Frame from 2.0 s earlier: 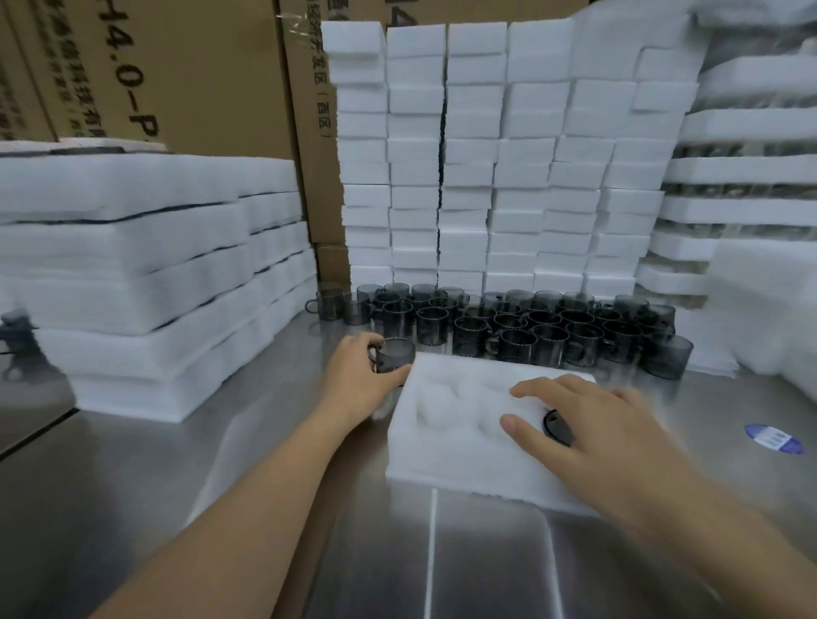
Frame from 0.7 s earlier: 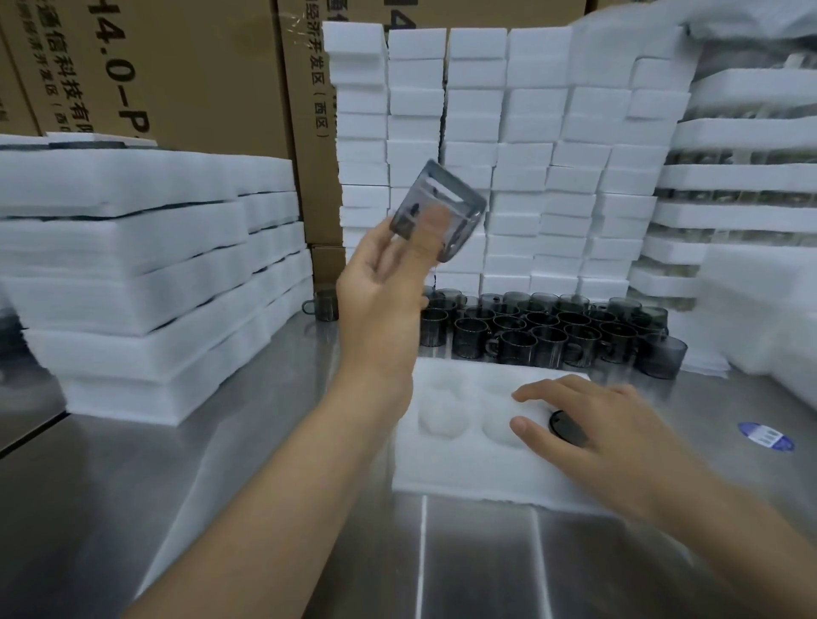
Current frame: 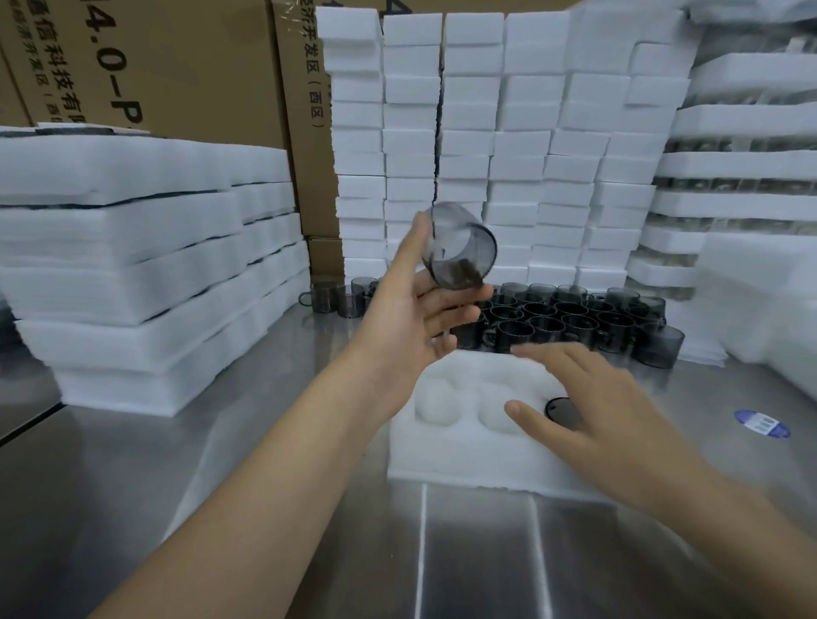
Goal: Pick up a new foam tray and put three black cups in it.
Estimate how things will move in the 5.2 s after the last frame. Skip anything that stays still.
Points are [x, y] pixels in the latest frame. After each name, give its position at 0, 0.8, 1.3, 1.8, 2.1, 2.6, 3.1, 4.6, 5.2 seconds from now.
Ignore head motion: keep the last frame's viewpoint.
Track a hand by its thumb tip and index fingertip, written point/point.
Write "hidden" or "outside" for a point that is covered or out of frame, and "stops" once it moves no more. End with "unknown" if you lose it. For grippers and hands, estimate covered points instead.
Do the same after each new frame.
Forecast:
smoky black glass cup: [458, 248] [554, 317] [551, 320] [545, 314] [506, 336] [534, 324] [557, 354] [540, 414] [542, 423]
left hand: [429, 219]/[482, 275] [490, 303]/[503, 297] [494, 292]/[502, 295] [523, 350]/[511, 289] [522, 363]/[505, 304] [515, 361]/[513, 283] [514, 368]/[530, 306] [464, 371]/[466, 360] [464, 372]/[467, 360]
right hand: [513, 401]/[509, 351] [564, 349]/[549, 307] [541, 359]/[575, 284] [541, 353]/[553, 293] [540, 366]/[567, 281] [542, 362]/[555, 297] [540, 357]/[547, 307] [514, 450]/[530, 383] [526, 431]/[540, 402]

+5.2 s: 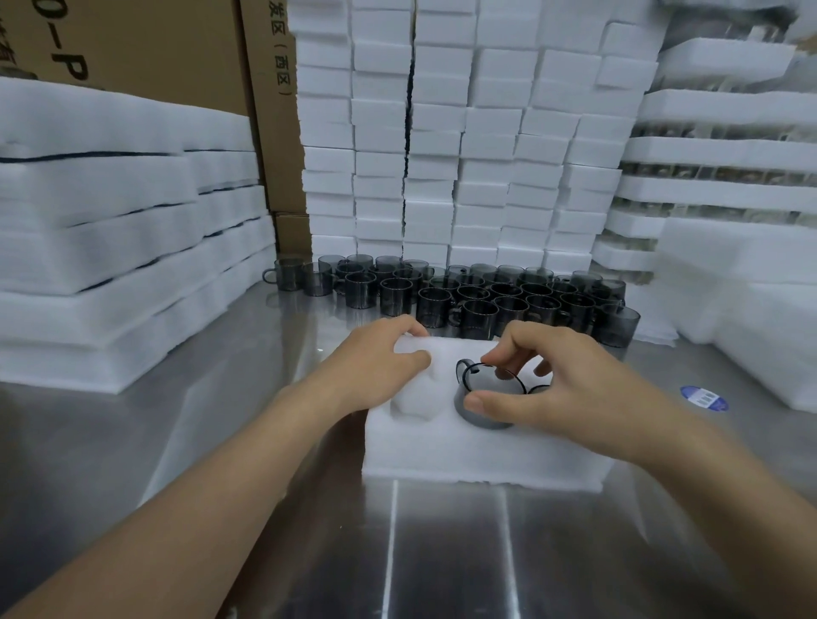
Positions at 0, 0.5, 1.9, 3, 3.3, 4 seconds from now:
smoky black glass cup: [434, 306] [434, 306] hidden [425, 236] [444, 252] [431, 267]
left hand: [425, 349]/[429, 337] [426, 352]/[429, 340] [483, 322]/[461, 295] [445, 273]/[388, 208] [465, 288]/[408, 230] [404, 241]/[463, 282]
right hand: [476, 402]/[494, 375] [471, 410]/[479, 384] [401, 446]/[414, 368] [409, 445]/[412, 349] [438, 389]/[453, 289] [424, 415]/[429, 303]

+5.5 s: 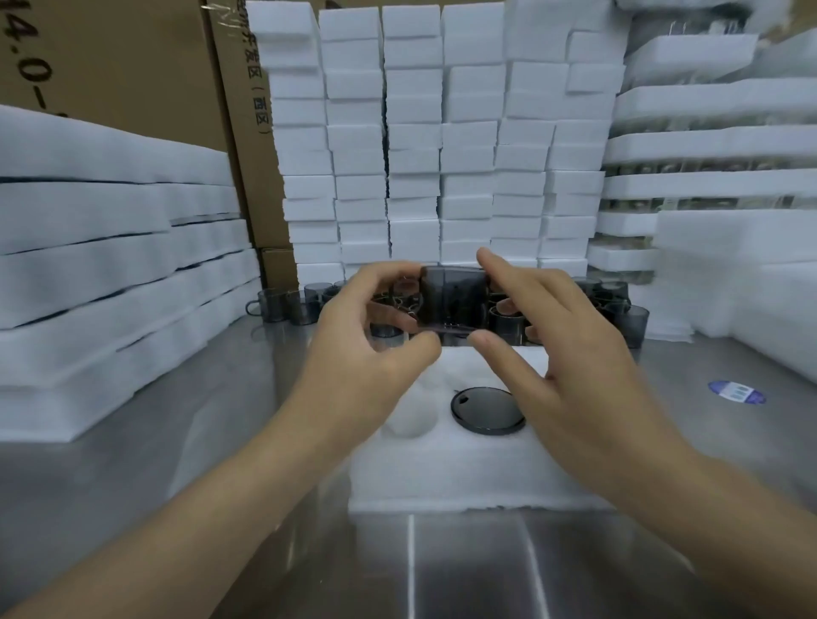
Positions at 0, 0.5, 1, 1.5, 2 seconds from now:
smoky black glass cup: [453, 299] [455, 311] [468, 311] [470, 307] [469, 324]
left hand: [437, 333]/[430, 273] [456, 346]/[442, 278] [458, 342]/[444, 277] [469, 346]/[438, 281] [482, 364]/[456, 291]
right hand: [485, 334]/[486, 254] [475, 362]/[481, 256] [479, 354]/[489, 274] [480, 350]/[491, 271] [486, 357]/[467, 283]

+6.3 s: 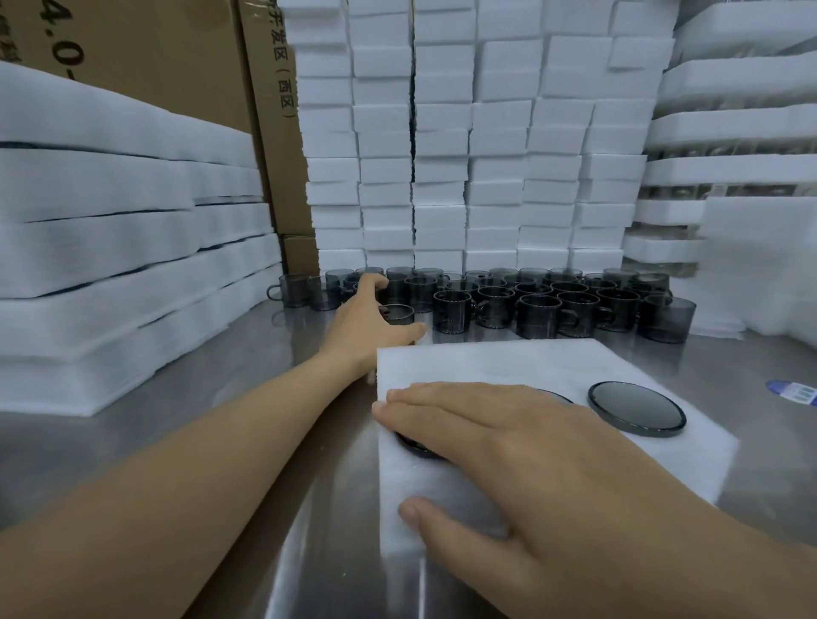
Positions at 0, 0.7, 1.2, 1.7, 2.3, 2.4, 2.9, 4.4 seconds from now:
white foam tray: hidden [565, 378] [582, 380] [569, 377] stops
smoky black glass cup: hidden [544, 358] [557, 357] [573, 354] stops
smoky black glass cup: hidden [480, 359] [488, 357] [499, 355] [499, 355] [499, 355] [499, 355] hidden
smoky black glass cup: hidden [471, 256] [529, 323] [499, 249] [489, 255] [492, 257] [548, 284] [542, 252]

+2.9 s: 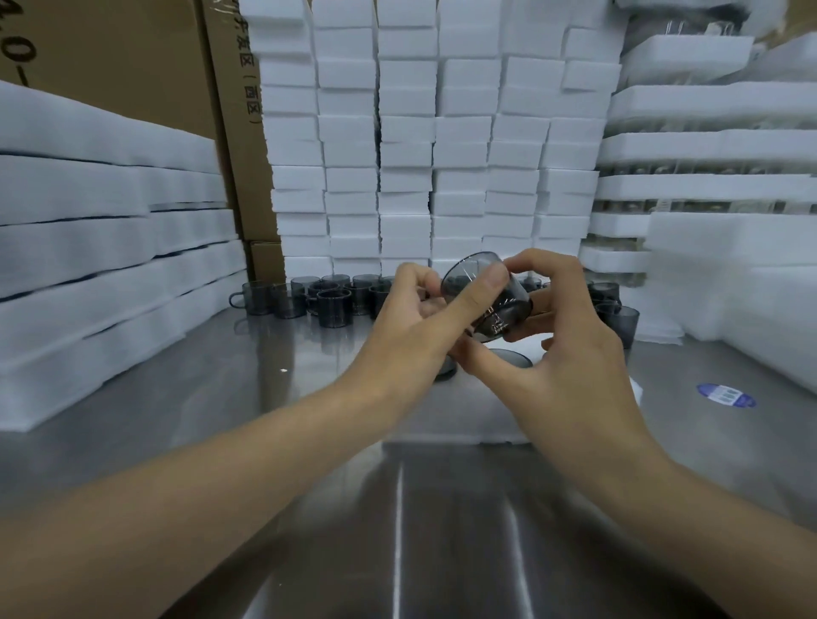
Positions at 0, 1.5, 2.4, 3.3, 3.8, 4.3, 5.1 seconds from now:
white foam tray: [504, 385] [504, 385] [504, 385] [501, 383] [503, 415] [531, 438] [524, 436]
smoky black glass cup: [508, 361] [508, 361] [508, 361] [501, 367] [502, 397] [529, 418] [518, 410]
smoky black glass cup: [443, 368] hidden hidden [424, 369] [413, 400] [429, 421] [431, 419]
smoky black glass cup: [486, 296] [485, 265] [475, 275] [583, 280] [550, 266] [473, 305] [433, 335]
smoky black glass cup: hidden hidden hidden [573, 371] [587, 401] [622, 429] hidden
left hand: [495, 276]/[449, 298] [488, 305]/[441, 245] [483, 310]/[440, 254] [403, 350]/[419, 297] [414, 332]/[424, 327] [420, 286]/[442, 334] [410, 301]/[445, 337]
right hand: [452, 340]/[507, 268] [517, 273]/[461, 291] [511, 275]/[486, 278] [619, 268]/[609, 288] [585, 269]/[578, 293] [486, 309]/[510, 344] [455, 353]/[451, 374]

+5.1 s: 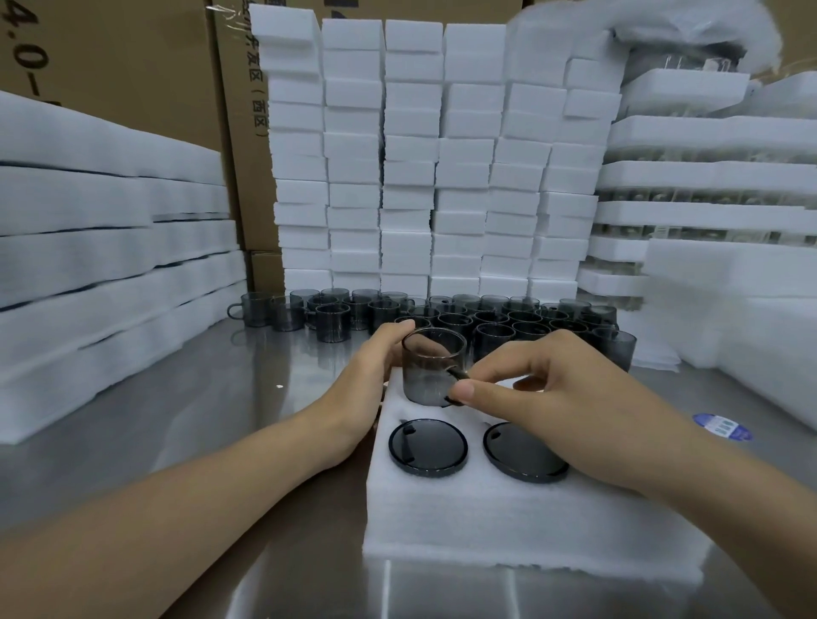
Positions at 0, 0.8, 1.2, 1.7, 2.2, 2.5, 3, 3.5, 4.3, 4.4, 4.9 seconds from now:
white foam tray: [526, 466] [526, 466] [526, 466] [526, 466] [526, 466] [526, 466] [492, 428] [459, 391] [471, 393] stops
smoky black glass cup: [523, 452] [523, 452] [523, 452] [523, 452] [523, 452] [523, 452] [488, 409] [460, 374] [495, 368] stops
smoky black glass cup: [428, 447] [428, 447] [428, 447] [428, 447] [428, 447] [428, 447] [415, 420] [394, 375] hidden hidden hidden
smoky black glass cup: [433, 366] [430, 373] [429, 382] [431, 385] [425, 383] [425, 383] [408, 370] [402, 339] hidden hidden hidden
smoky black glass cup: [412, 323] [412, 323] [412, 323] [412, 323] [412, 323] [395, 331] [311, 330] [314, 307] [481, 238] [485, 239] [473, 249]
left hand: [410, 323]/[444, 359] [435, 319]/[456, 357] [433, 353]/[456, 348] [436, 364]/[455, 359] [397, 344]/[397, 298] [404, 335]/[394, 332] [333, 332]/[321, 328] [354, 314]/[341, 310] [484, 307]/[439, 235] [483, 308]/[444, 238] [449, 248]/[413, 266]
right hand: [454, 381]/[449, 401] [456, 401]/[461, 378] [454, 403]/[441, 368] [451, 406]/[448, 383] [435, 410]/[424, 408] [440, 404]/[424, 400] [443, 366]/[467, 392] [497, 351]/[498, 356] [490, 320]/[507, 261] [489, 320]/[506, 259] [458, 327]/[490, 251]

